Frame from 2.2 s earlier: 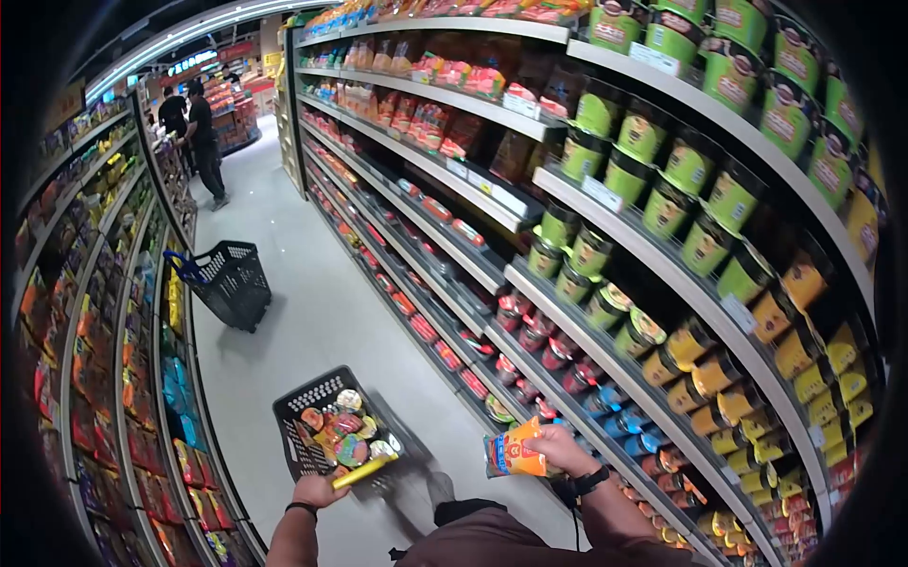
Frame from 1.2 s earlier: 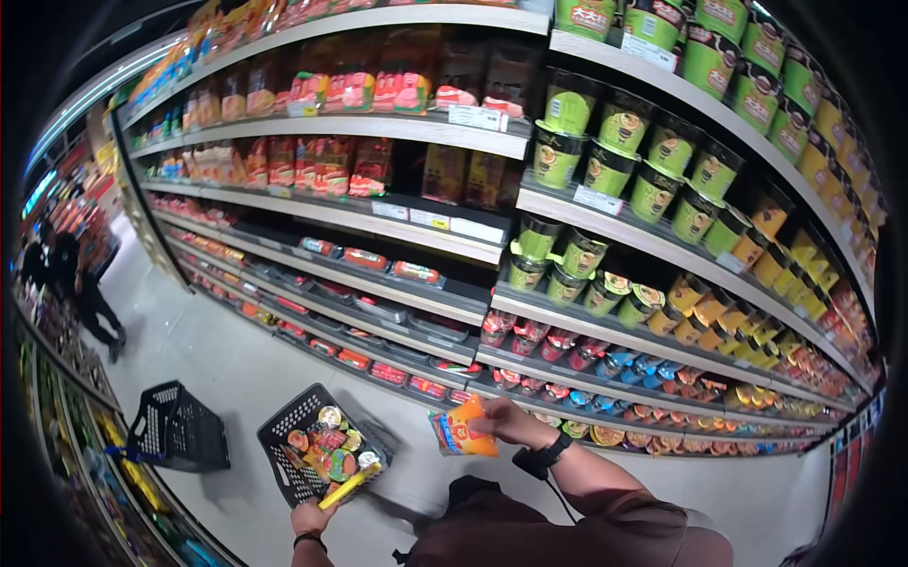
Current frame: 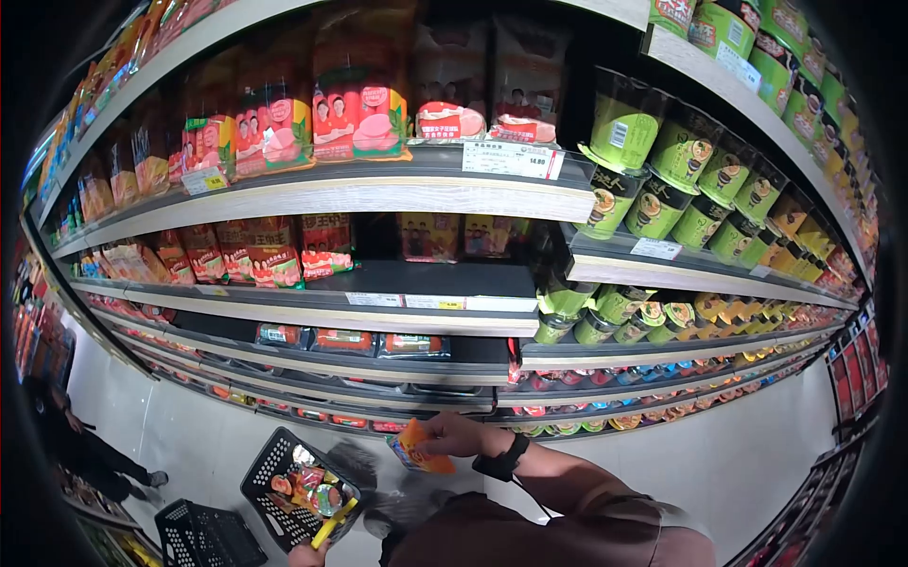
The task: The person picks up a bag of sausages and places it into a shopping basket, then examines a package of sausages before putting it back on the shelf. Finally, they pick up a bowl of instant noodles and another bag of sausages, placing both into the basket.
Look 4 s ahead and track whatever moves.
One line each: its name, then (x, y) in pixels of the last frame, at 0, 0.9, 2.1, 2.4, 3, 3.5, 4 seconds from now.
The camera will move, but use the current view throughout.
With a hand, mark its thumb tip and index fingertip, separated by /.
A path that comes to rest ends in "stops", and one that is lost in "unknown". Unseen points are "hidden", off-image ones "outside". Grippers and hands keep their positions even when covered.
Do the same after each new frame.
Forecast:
black shopping basket with yellow handle: (301, 492) (239, 448) (239, 448) (239, 448) (239, 448) (239, 448) (254, 449)
orange and blue bag of sausages: (421, 448) (274, 491) (245, 380) (250, 361) (260, 383) (273, 381) (308, 340)
left hand: (326, 546)/(311, 549) (261, 496)/(257, 456) (249, 403)/(252, 389) (236, 376)/(252, 367) (228, 364)/(235, 368) (218, 413)/(231, 421) (262, 488)/(265, 504)
right hand: (418, 446)/(427, 449) (270, 489)/(286, 490) (281, 396)/(288, 392) (267, 400)/(285, 391) (289, 412)/(305, 399) (301, 406)/(311, 395) (324, 368)/(314, 357)

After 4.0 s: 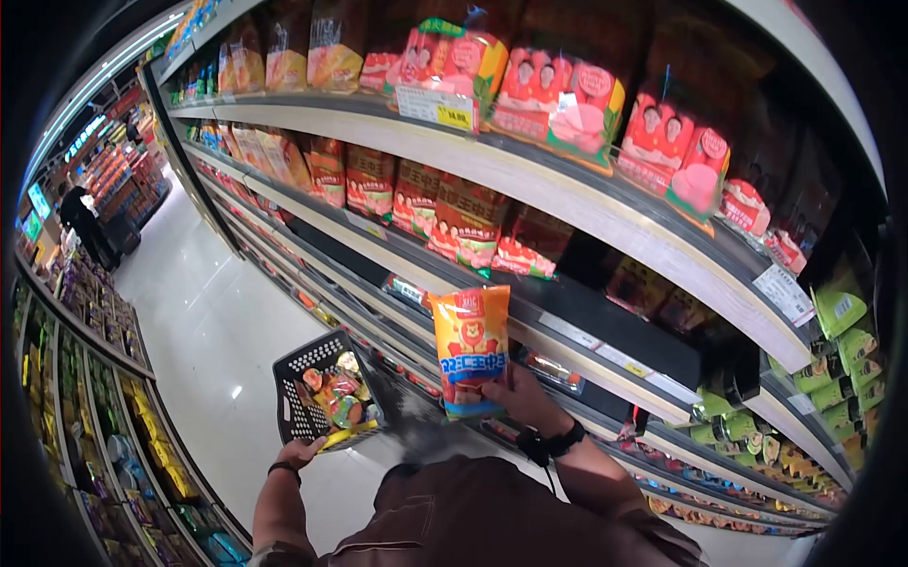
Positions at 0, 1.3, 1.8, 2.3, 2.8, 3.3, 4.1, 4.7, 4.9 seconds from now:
black shopping basket with yellow handle: (329, 393) (314, 423) (250, 397) (219, 369) (208, 329) (205, 301) (192, 257) stops
orange and blue bag of sausages: (472, 350) (418, 362) (304, 343) (244, 321) (243, 261) (222, 215) (204, 152) (217, 140) (220, 136)
left hand: (323, 439)/(315, 450) (347, 467)/(337, 465) (274, 420)/(271, 426) (233, 397)/(231, 400) (202, 361)/(197, 363) (200, 332)/(195, 337) (186, 273)/(181, 278) (186, 266)/(181, 270) (186, 266)/(182, 270)
right hand: (480, 389)/(470, 369) (430, 398)/(422, 371) (316, 377)/(315, 356) (254, 349)/(255, 338) (245, 283)/(250, 275) (223, 233)/(226, 226) (201, 165)/(210, 162) (218, 147)/(226, 145) (220, 142)/(228, 141)

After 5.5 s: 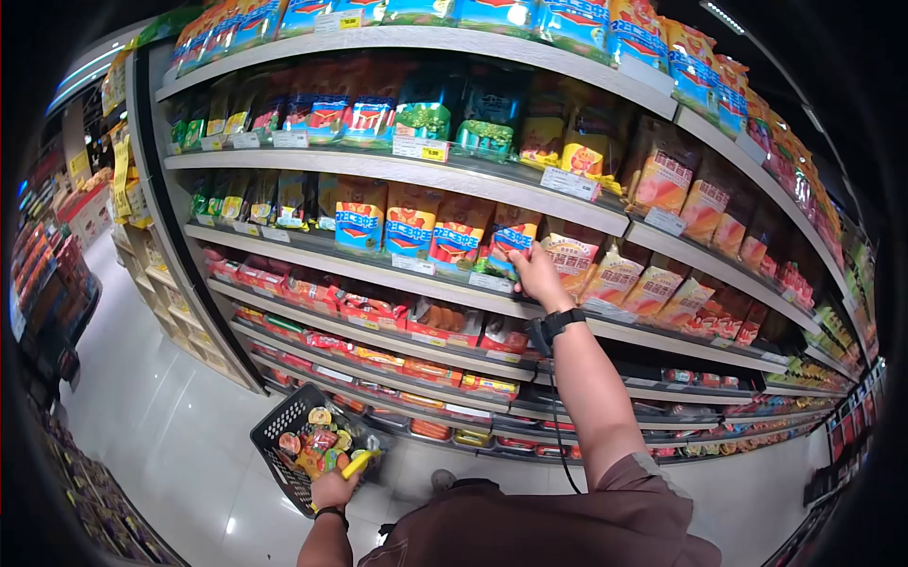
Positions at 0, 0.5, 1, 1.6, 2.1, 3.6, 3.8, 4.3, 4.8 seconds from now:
black shopping basket with yellow handle: (315, 447) (326, 446) (333, 444) (338, 445) (345, 447) (358, 443) stops
orange and blue bag of sausages: (511, 241) (503, 249) (501, 255) (500, 263) (499, 274) stops
left hand: (359, 474)/(339, 481) (365, 473)/(345, 480) (369, 474)/(349, 479) (374, 472)/(355, 480) (378, 472)/(360, 478) (378, 470)/(362, 476) stops
right hand: (512, 252)/(517, 255) (507, 255)/(508, 257) (505, 260)/(510, 264) (505, 278)/(516, 273) (513, 299)/(521, 293) (541, 373)/(526, 370) (543, 370)/(530, 367) (533, 370)/(538, 373) (538, 386)/(547, 390)

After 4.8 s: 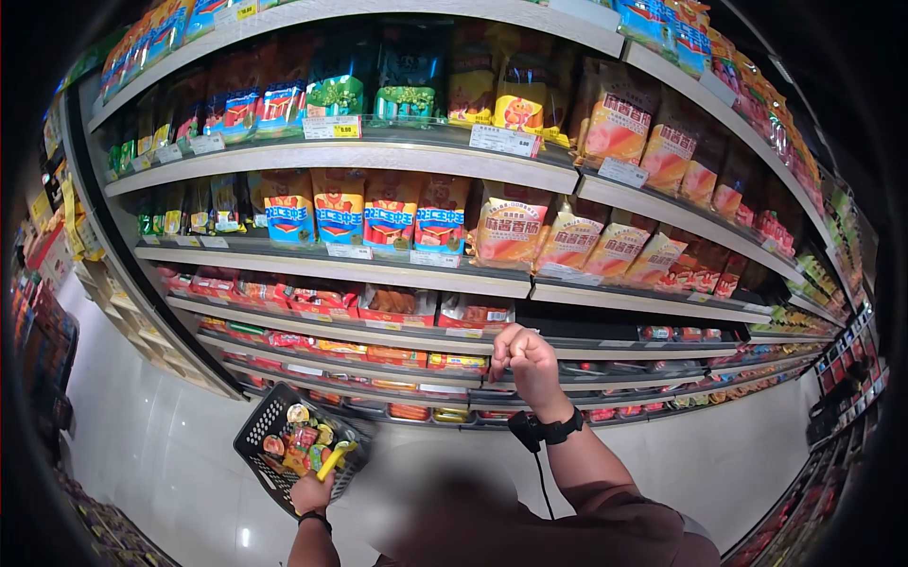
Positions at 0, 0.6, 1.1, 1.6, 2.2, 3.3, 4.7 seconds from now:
black shopping basket with yellow handle: (298, 445) (309, 448) (322, 449) (350, 462) (368, 476) (360, 468) (331, 464)
left hand: (332, 475)/(315, 482) (337, 479)/(319, 486) (346, 479)/(329, 490) (386, 503)/(368, 512) (419, 521)/(409, 537) (408, 519)/(403, 534) (404, 517)/(396, 532)
right hand: (507, 357)/(519, 362) (522, 364)/(539, 366) (572, 375)/(580, 373) (579, 374)/(585, 375) (563, 372)/(564, 378) (527, 323)/(534, 313) (523, 298)/(539, 302)

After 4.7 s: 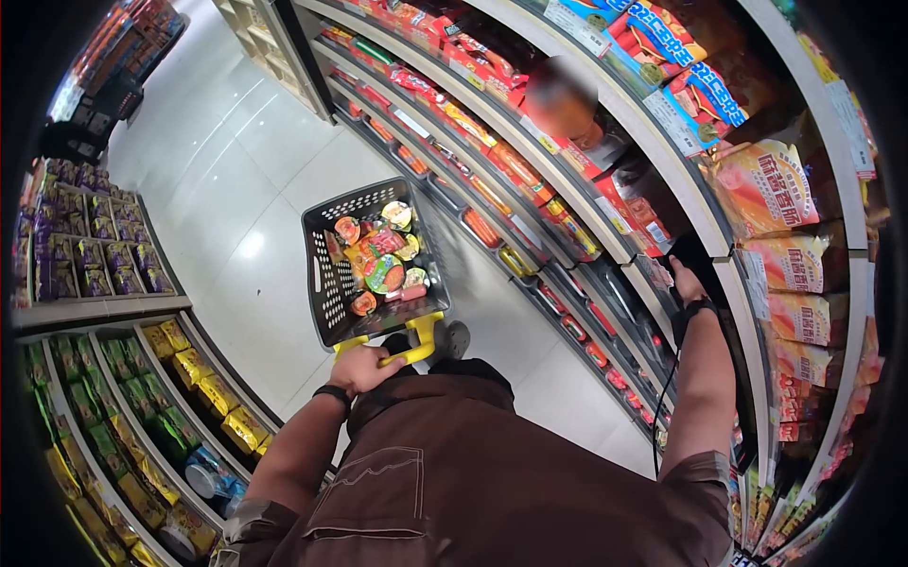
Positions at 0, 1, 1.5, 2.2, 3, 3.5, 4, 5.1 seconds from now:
black shopping basket with yellow handle: (375, 262) (375, 260) (386, 258) (389, 289) (380, 275) (358, 265) (318, 238) (268, 169)
left hand: (404, 363)/(384, 368) (398, 362)/(375, 364) (391, 356)/(361, 351) (429, 374)/(399, 374) (409, 352)/(379, 352) (386, 336)/(361, 340) (364, 323)/(345, 327) (309, 257)/(294, 275)
right hand: (670, 255)/(674, 270) (678, 251)/(681, 264) (681, 248)/(683, 258) (683, 249)/(686, 249) (689, 249)/(690, 256) (689, 244)/(701, 238) (706, 262)/(707, 261) (395, 174)/(408, 186)

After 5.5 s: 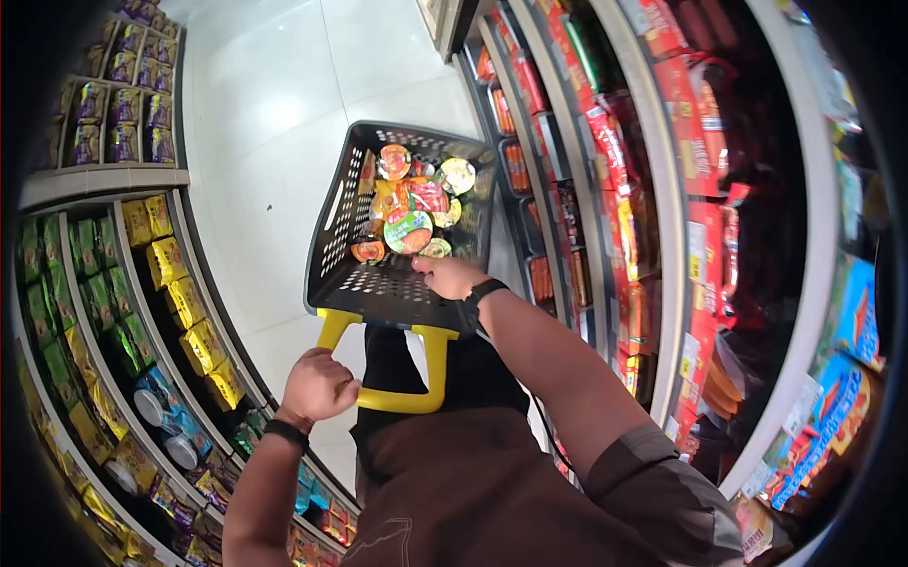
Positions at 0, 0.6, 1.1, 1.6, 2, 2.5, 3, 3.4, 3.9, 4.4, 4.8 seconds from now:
black shopping basket with yellow handle: (406, 227) (399, 214) (397, 219) (395, 203) (388, 210) (368, 242) (406, 159) (422, 119) (424, 102) (398, 92) (380, 94)
thick pink-red sausage: (416, 246) (414, 260) (418, 263) (408, 258) (411, 237) (516, 334) outside outside outside stops
left hand: (358, 385)/(345, 385) (349, 401)/(336, 392) (340, 387)/(339, 378) (340, 398)/(335, 393) (343, 397)/(334, 391) (330, 406)/(331, 381) (355, 343)/(340, 322) (360, 328)/(334, 315) (360, 311)/(333, 300) (356, 306)/(334, 296) (287, 198)/(293, 199)
right hand: (424, 273)/(426, 271) (406, 265)/(415, 261) (414, 264)/(426, 252) (396, 260)/(416, 252) (394, 234)/(407, 269) (508, 372)/(520, 334) (727, 0)/(761, 5) outside unknown

